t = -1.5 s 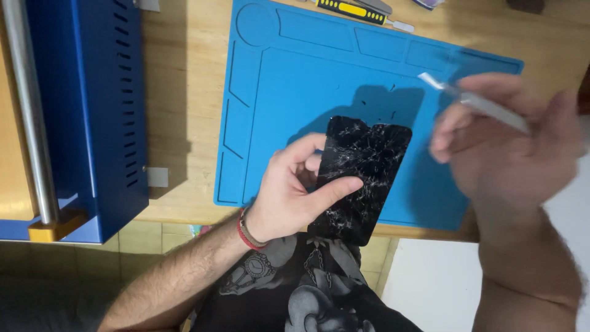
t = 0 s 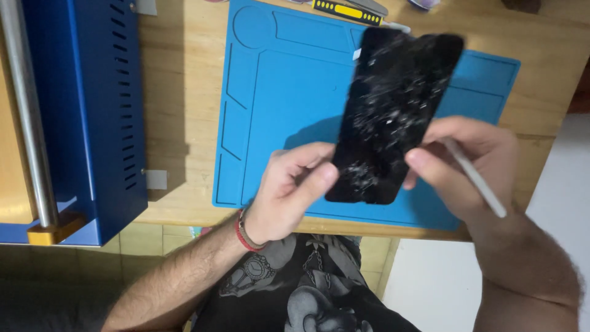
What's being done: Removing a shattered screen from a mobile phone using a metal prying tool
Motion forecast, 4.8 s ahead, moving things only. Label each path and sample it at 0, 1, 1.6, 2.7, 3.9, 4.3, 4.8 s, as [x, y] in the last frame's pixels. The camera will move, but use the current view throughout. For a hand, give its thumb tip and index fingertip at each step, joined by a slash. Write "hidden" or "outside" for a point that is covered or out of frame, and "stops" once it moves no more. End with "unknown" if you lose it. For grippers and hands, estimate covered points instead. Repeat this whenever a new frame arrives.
shattered black phone screen: [393, 118] [339, 122] [345, 124] [382, 164] [390, 174] stops
metal tweezers: [468, 171] [430, 167] [433, 175] [451, 174] stops
left hand: [335, 167]/[332, 182] [344, 174]/[334, 173] [348, 179]/[327, 175] [337, 200]/[340, 206] [332, 207]/[337, 209] [333, 206]/[335, 209] [335, 210]/[347, 213]
right hand: [409, 152]/[412, 151] [379, 162]/[386, 165] [379, 167]/[382, 174] [401, 165]/[405, 164] [407, 184]/[416, 185] [408, 188]/[412, 185] [403, 182]/[415, 189]

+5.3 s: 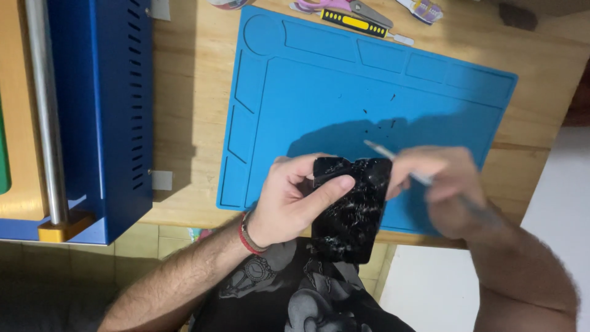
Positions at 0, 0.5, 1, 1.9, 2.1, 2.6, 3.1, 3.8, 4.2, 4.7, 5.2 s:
shattered black phone screen: [350, 208] [343, 230] [342, 232] [341, 236] [340, 236] [344, 231] [349, 224] [344, 225] stops
metal tweezers: [431, 183] [461, 152] [451, 154] [445, 156] [443, 156] [445, 148] [452, 146] [438, 204] [440, 203] [451, 199] [429, 213]
left hand: [349, 180]/[335, 193] [367, 209]/[341, 221] [366, 207]/[333, 218] [370, 213]/[333, 219] [371, 215]/[335, 223] [367, 205]/[335, 215] [370, 201]/[344, 208] [368, 200]/[345, 210] [369, 198]/[345, 209] [370, 198]/[341, 208] [369, 198]/[347, 207]
right hand: [421, 190]/[390, 197] [416, 169]/[390, 166] [387, 179]/[386, 180] [389, 191]/[389, 188] [390, 195]/[388, 189] [393, 189]/[393, 190] [438, 163]/[431, 189] [390, 190]/[377, 191] [383, 197]/[376, 190] [394, 191]/[390, 189] [381, 193]/[376, 189]

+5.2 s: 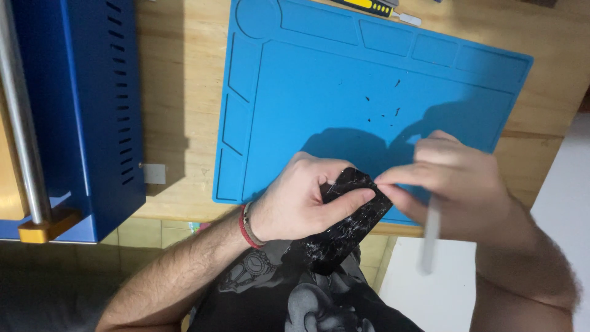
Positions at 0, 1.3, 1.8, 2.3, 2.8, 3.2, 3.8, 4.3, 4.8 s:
shattered black phone screen: [342, 219] [348, 221] [347, 221] [347, 219] [344, 223] [343, 224] [344, 226] [359, 228] [360, 224]
metal tweezers: [434, 207] [499, 161] [505, 143] [463, 138] [456, 136] [453, 138] [439, 146] [415, 149] [413, 145]
left hand: [371, 192]/[348, 202] [372, 193]/[348, 203] [372, 194]/[351, 202] [370, 195]/[358, 202] [372, 201]/[339, 209] [372, 202]/[335, 208] [376, 212]/[342, 214] [380, 215]/[345, 214] [382, 212]/[351, 214]
right hand: [383, 186]/[379, 182] [420, 128]/[425, 128] [538, 104]/[438, 155] [406, 167]/[405, 163] [399, 173]/[404, 168] [397, 179]/[402, 173] [396, 194]/[398, 191] [387, 194]/[391, 200] [382, 195]/[389, 195]

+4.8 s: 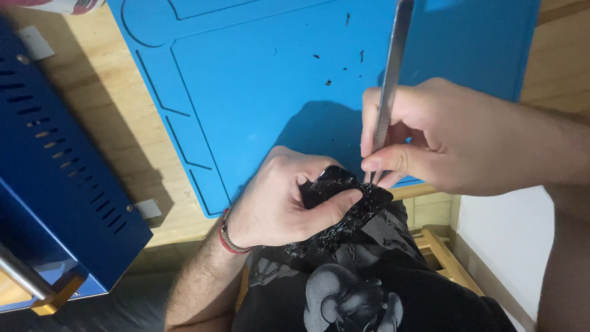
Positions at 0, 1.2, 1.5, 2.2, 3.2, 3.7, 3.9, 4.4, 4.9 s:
shattered black phone screen: [334, 214] [334, 212] [332, 209] [333, 209] [335, 210] [333, 210] [329, 212] [329, 202] [323, 197]
metal tweezers: [389, 88] [391, 83] [398, 83] [397, 83] [393, 79] [382, 69] [389, 57] [445, 45] [452, 68]
left hand: [359, 192]/[320, 204] [357, 189]/[329, 200] [355, 185]/[333, 195] [355, 184]/[335, 194] [353, 179]/[333, 194] [351, 176]/[336, 189] [349, 173]/[319, 193] [332, 163]/[320, 177] [322, 163]/[315, 174]
right hand: [365, 164]/[375, 162] [368, 155]/[378, 158] [370, 145]/[377, 153] [370, 151]/[376, 155] [363, 151]/[372, 150] [362, 142]/[370, 141] [362, 117]/[372, 121] [366, 124]/[374, 114] [372, 107]/[388, 104]

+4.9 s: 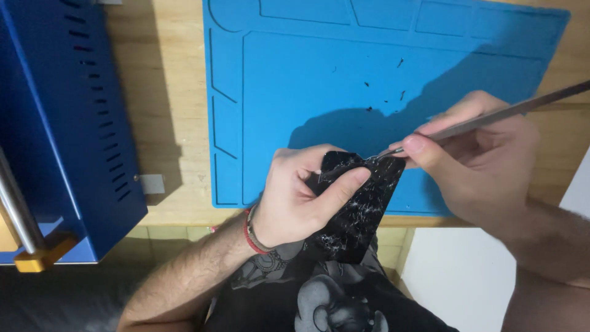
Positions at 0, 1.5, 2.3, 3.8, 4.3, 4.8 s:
shattered black phone screen: [354, 203] [358, 207] [354, 208] [352, 214] [352, 215] [344, 93]
metal tweezers: [484, 119] [493, 112] [485, 100] [509, 123] [451, 147] [482, 134]
left hand: [363, 171]/[349, 180] [370, 175]/[348, 190] [369, 174]/[352, 189] [370, 190]/[352, 196] [301, 169]/[366, 137] [391, 180]/[400, 141]
right hand: [407, 135]/[423, 136] [408, 146]/[425, 140] [406, 141]/[424, 137] [474, 124]/[428, 117] [399, 167]/[403, 164] [421, 135]/[413, 105]

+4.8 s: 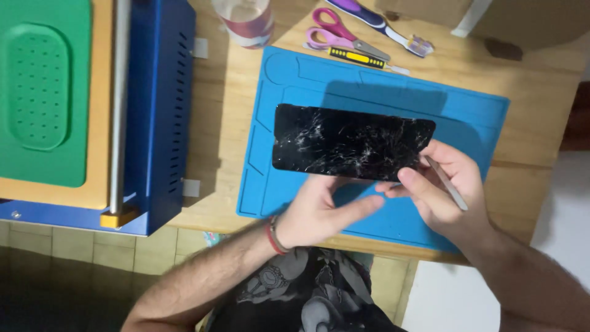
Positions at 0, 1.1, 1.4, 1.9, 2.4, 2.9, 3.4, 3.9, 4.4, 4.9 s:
shattered black phone screen: [350, 143] [344, 81] [347, 87] [346, 93] stops
metal tweezers: [442, 177] [522, 108] [495, 121] [503, 126] [503, 130] [503, 125] stops
left hand: [381, 200]/[387, 173] [394, 135]/[393, 108] [397, 138]/[398, 117] [396, 141]/[394, 127] [398, 137]/[394, 126] [397, 138]/[396, 125] [396, 140]/[394, 126] [394, 141]/[394, 124] [393, 140]/[391, 130] [394, 141]/[390, 128]
right hand: [402, 176]/[397, 157] [495, 108]/[466, 109] [433, 130]/[445, 127] [438, 128]/[449, 128] [437, 128]/[448, 128] [432, 129]/[447, 128] [432, 123]/[445, 128] stops

